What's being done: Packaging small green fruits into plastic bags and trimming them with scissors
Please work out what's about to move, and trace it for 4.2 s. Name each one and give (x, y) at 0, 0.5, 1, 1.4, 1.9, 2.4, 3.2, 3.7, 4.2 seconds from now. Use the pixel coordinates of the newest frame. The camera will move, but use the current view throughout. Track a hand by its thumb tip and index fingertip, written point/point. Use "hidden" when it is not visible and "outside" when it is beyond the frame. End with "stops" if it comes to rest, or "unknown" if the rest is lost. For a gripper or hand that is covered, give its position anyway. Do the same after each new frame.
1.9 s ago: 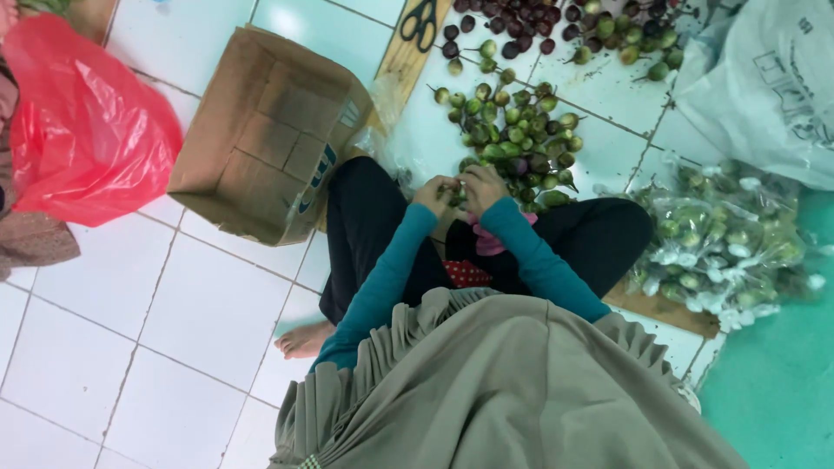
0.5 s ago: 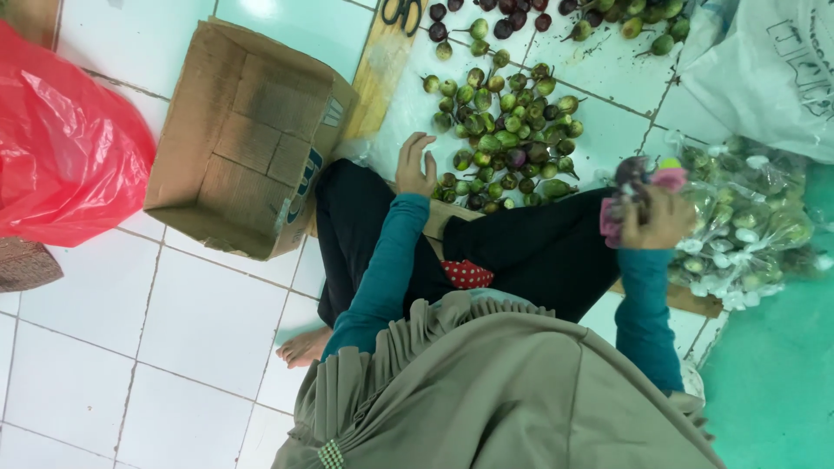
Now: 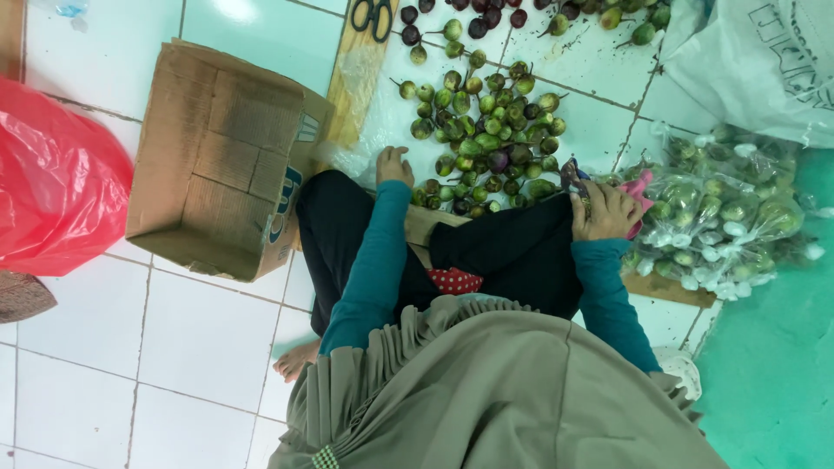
pink and purple cloth: (612, 195) (615, 191) (614, 187) (609, 179) (609, 174) (611, 168) (606, 168) (615, 161) (624, 160)
left hand: (404, 159)/(405, 146) (465, 165)/(471, 144) (475, 157)/(476, 146) (475, 153)/(477, 133) (475, 148)/(476, 130) (452, 93)/(451, 85) (468, 144)/(489, 124) (495, 122)/(499, 110) (544, 111)/(543, 101)
right hand: (572, 193)/(586, 184) (573, 187)/(586, 180) (568, 188)/(581, 179) (567, 184)/(577, 176) (568, 179)/(576, 171) (568, 176)/(576, 171) (565, 176)/(574, 169) (606, 174)/(613, 162) (595, 168)/(607, 154)

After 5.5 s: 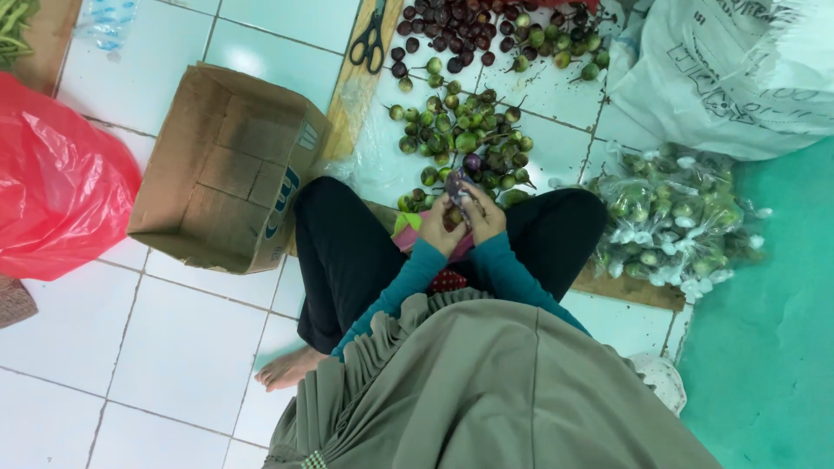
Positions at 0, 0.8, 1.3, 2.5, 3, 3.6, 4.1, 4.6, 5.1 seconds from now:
pink and purple cloth: (446, 221) (473, 194) (476, 202) (460, 234) (458, 238) (463, 238) (474, 244) (484, 229) (468, 239)
left hand: (467, 216)/(454, 192) (462, 216)/(437, 179) (459, 206)/(433, 171) (458, 213)/(455, 210) (456, 215)/(459, 209) (465, 215)/(460, 203) (469, 225)/(456, 190) (463, 217)/(445, 185) (467, 221)/(446, 188)
right hand: (464, 197)/(463, 182) (476, 189)/(475, 167) (490, 175)/(486, 162) (461, 190)/(463, 188) (455, 210)/(458, 198) (464, 209)/(461, 196) (473, 216)/(480, 202) (495, 184)/(500, 181) (479, 186)/(480, 196)

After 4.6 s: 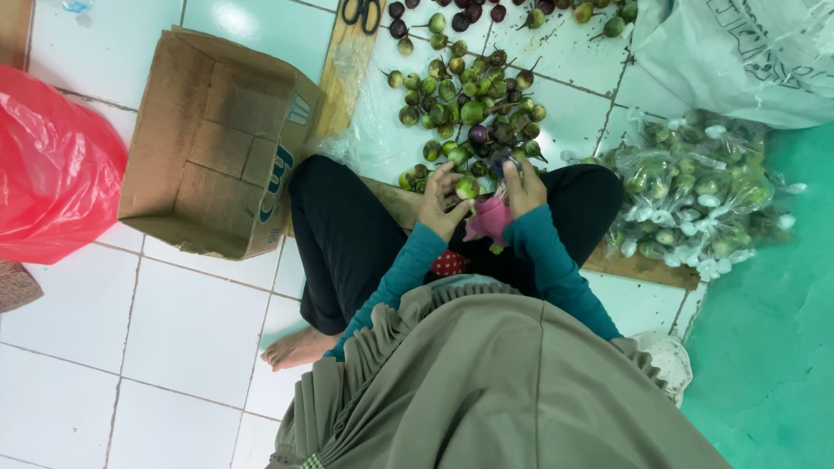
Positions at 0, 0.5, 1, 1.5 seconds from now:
pink and purple cloth: (491, 208) (474, 220) (470, 229) (468, 223)
left hand: (468, 197)/(450, 162) (473, 203)/(450, 167) (472, 207)/(455, 172) (472, 212)/(464, 171)
right hand: (505, 161)/(509, 156) (487, 163)/(487, 172) (474, 177)/(472, 182) (463, 189)/(470, 179)

